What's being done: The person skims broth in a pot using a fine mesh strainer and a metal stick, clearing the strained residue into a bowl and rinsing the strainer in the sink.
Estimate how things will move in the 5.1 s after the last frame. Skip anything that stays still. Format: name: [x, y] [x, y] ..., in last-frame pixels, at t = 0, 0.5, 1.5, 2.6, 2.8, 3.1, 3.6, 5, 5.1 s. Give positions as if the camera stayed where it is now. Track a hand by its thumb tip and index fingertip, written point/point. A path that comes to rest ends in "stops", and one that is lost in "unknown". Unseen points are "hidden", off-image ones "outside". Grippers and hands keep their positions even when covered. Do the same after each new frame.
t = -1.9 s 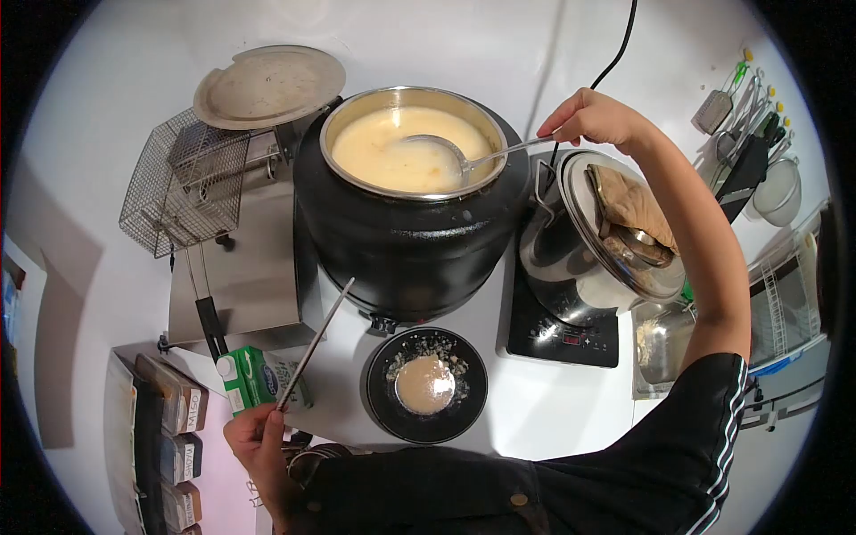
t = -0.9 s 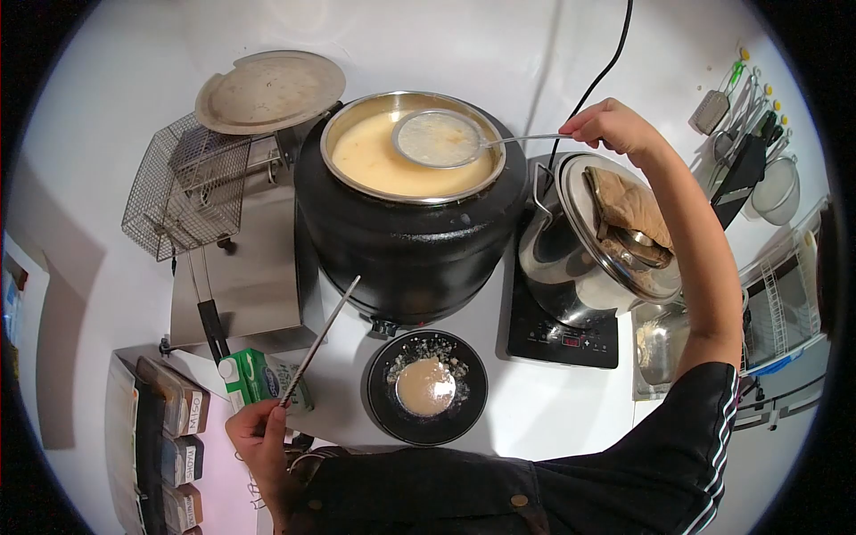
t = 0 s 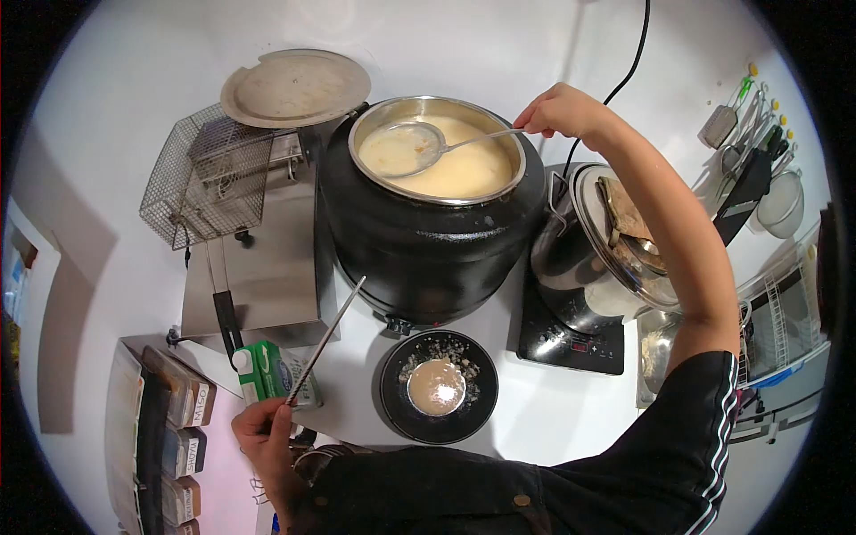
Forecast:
fine mesh skimmer strainer: [408, 150] [421, 121] [430, 143] [475, 129] [468, 148] [448, 166] [445, 158] [476, 140] [471, 155]
thin metal stick: [326, 338] [331, 339] [331, 338] [338, 335] [337, 334] [337, 337] [331, 342] [355, 394] [355, 382]
left hand: [283, 408]/[282, 403] [283, 408]/[281, 404] [284, 406]/[284, 401] [290, 401]/[291, 398] [288, 400]/[291, 398] [290, 401]/[290, 398] [284, 411]/[282, 406] [299, 452]/[301, 446] [304, 444]/[310, 441]
right hand: [530, 129]/[521, 127] [557, 127]/[545, 125] [548, 130]/[540, 129] [598, 125]/[587, 118] [596, 135]/[582, 129] [584, 150]/[569, 147] [583, 156]/[568, 151] [606, 210]/[593, 199] [599, 209]/[589, 200]

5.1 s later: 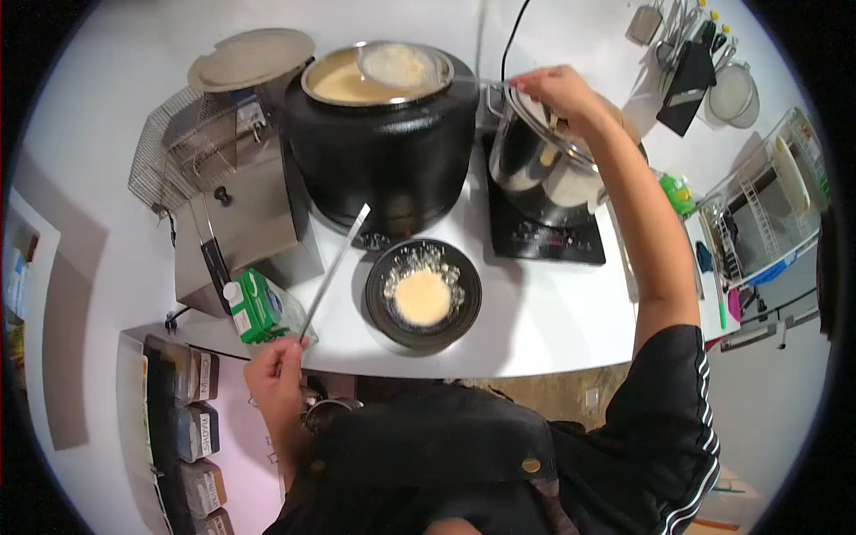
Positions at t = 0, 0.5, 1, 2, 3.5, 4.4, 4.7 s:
fine mesh skimmer strainer: [401, 67] [475, 73] [683, 254] [682, 251] [706, 223] [714, 230] [716, 227]
thin metal stick: [333, 272] [360, 254] [593, 271] [659, 258] hidden [654, 253] [580, 298]
left hand: [294, 345]/[300, 342] [330, 324]/[335, 311] [570, 319]/[568, 312] [653, 258]/[647, 255] [649, 254]/[641, 253] [644, 290]/[641, 296] [580, 349]/[582, 345]
right hand: [521, 85]/[512, 83] [580, 177]/[573, 174] [689, 329]/[686, 325] [684, 294]/[682, 279] [696, 291]/[701, 274] [698, 302]/[694, 287] [684, 295]/[686, 281]

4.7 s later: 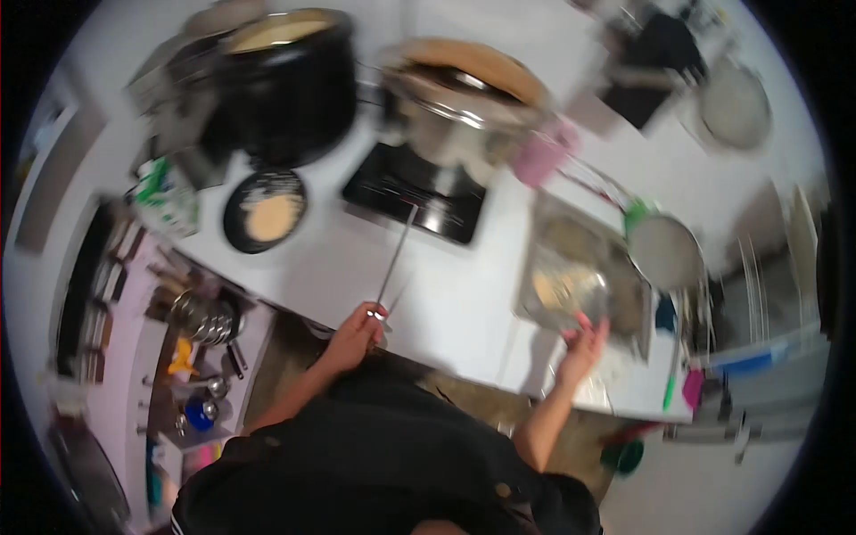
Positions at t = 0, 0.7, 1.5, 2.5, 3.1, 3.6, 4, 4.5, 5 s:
fine mesh skimmer strainer: [663, 251] [238, 14] [265, 25] [283, 33] [276, 43] [266, 43] [267, 42] [270, 37] [272, 33]
thin metal stick: [396, 259] [189, 166] hidden [177, 172] [174, 168] [174, 171] [175, 171] [158, 134] [202, 38]
left hand: [376, 319]/[385, 317] [171, 214]/[177, 218] unknown
right hand: [587, 329]/[600, 314] outside [275, 24]/[280, 24] [284, 9]/[299, 11] [352, 10]/[354, 14] [348, 5]/[350, 10] [352, 10]/[352, 13] [357, 8]/[357, 12] [359, 0]/[357, 7]

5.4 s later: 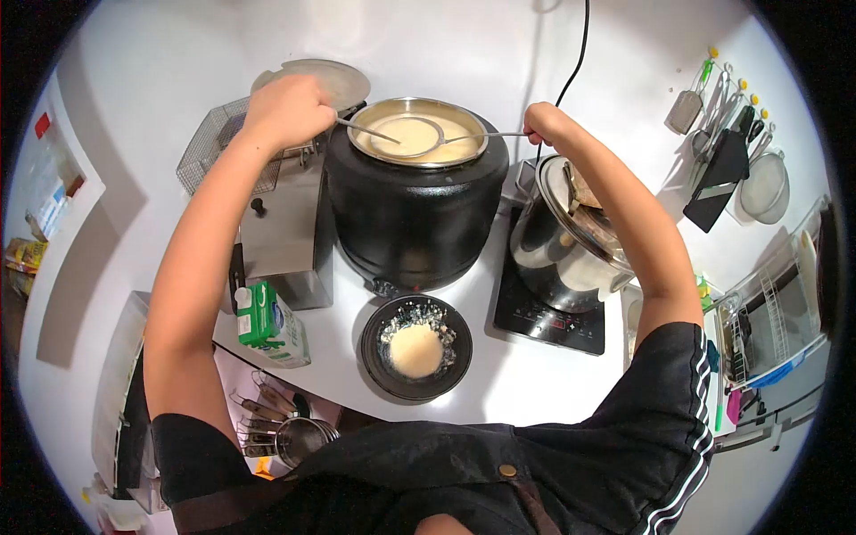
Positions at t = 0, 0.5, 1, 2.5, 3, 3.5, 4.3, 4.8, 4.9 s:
thin metal stick: [366, 131] [382, 117] [384, 110] [399, 113] [403, 112] [400, 105] [402, 111] [405, 108] [387, 100]
left hand: [329, 114]/[317, 118] [337, 100]/[334, 100] [348, 86]/[341, 89] [360, 84]/[353, 80] [372, 80]/[365, 77] [380, 66]/[367, 74] [382, 69]/[368, 71] [386, 68]/[375, 72] [372, 59]/[362, 66]
right hand: [528, 124]/[528, 131] [528, 121]/[527, 128] [533, 120]/[532, 127] [540, 122]/[541, 127] [537, 123]/[539, 128] [537, 122]/[540, 127] [536, 121]/[534, 127] [540, 125]/[543, 131] [545, 126]/[542, 131]

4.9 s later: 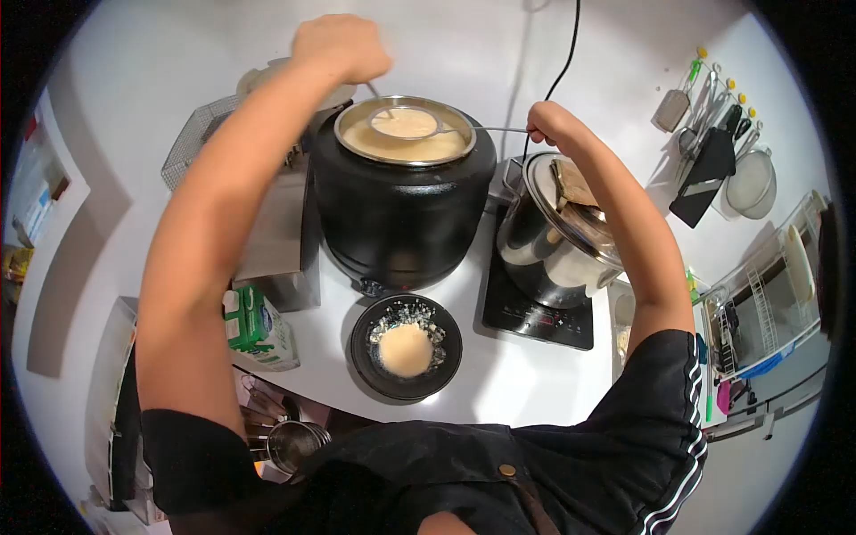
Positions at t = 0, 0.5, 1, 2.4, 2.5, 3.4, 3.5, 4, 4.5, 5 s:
fine mesh skimmer strainer: [407, 123] [407, 120] [408, 124] [411, 115] [414, 123] [412, 129] [409, 123] [406, 124] [418, 123] [418, 138]
thin metal stick: [377, 98] [387, 92] [382, 95] [389, 90] [380, 95] [397, 110] [403, 106] [384, 99] [384, 104] [360, 103]
left hand: [363, 55]/[353, 63] [374, 52]/[361, 62] [364, 56]/[349, 68] [370, 49]/[356, 58] [359, 58]/[347, 69] [366, 78]/[361, 85] [374, 72]/[367, 79] [362, 66]/[355, 67] [343, 75]/[335, 85] [317, 95]/[309, 104]
right hand: [534, 124]/[531, 129] [536, 121]/[534, 127] [540, 122]/[536, 127] [542, 123]/[548, 125] [546, 124]/[549, 127] [540, 126]/[544, 131] [536, 124]/[541, 130] [538, 123]/[534, 132] [547, 131]/[548, 136] [550, 147]/[553, 152]

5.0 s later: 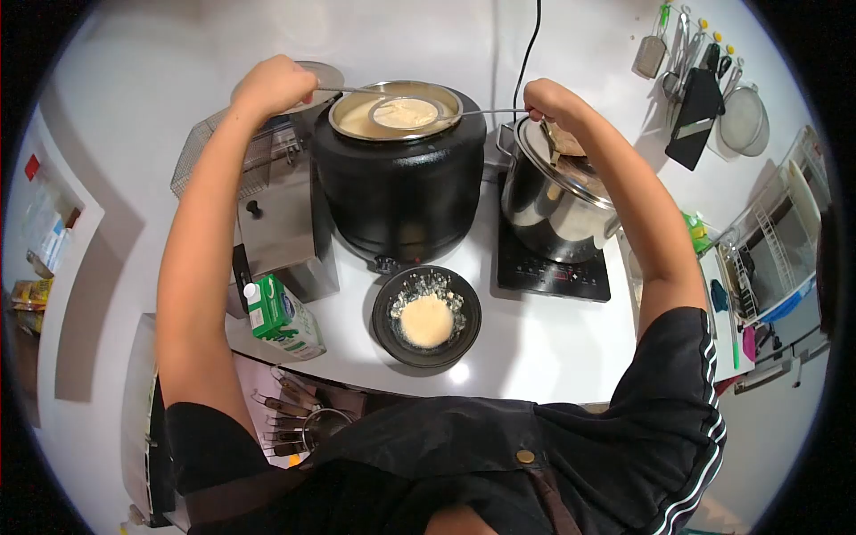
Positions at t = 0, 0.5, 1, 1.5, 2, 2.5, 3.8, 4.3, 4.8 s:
fine mesh skimmer strainer: [407, 114] [405, 101] [405, 123] [509, 324] [692, 301] [719, 264] [678, 287] stops
thin metal stick: [348, 90] [352, 97] [346, 116] [556, 261] [666, 303] [675, 297] [671, 303] stops
left hand: [307, 88]/[301, 98] [308, 104]/[301, 121] [295, 122]/[283, 150] [509, 312]/[492, 341] [651, 319]/[652, 323] [666, 295]/[667, 300] [660, 300]/[658, 304] [668, 303]/[665, 305] [665, 307]/[661, 307]
right hand: [531, 103]/[534, 106] [534, 116]/[533, 125] [562, 163]/[568, 172] [588, 327]/[585, 313] [698, 351]/[697, 352] [711, 330]/[718, 314] [682, 335]/[680, 323] stops

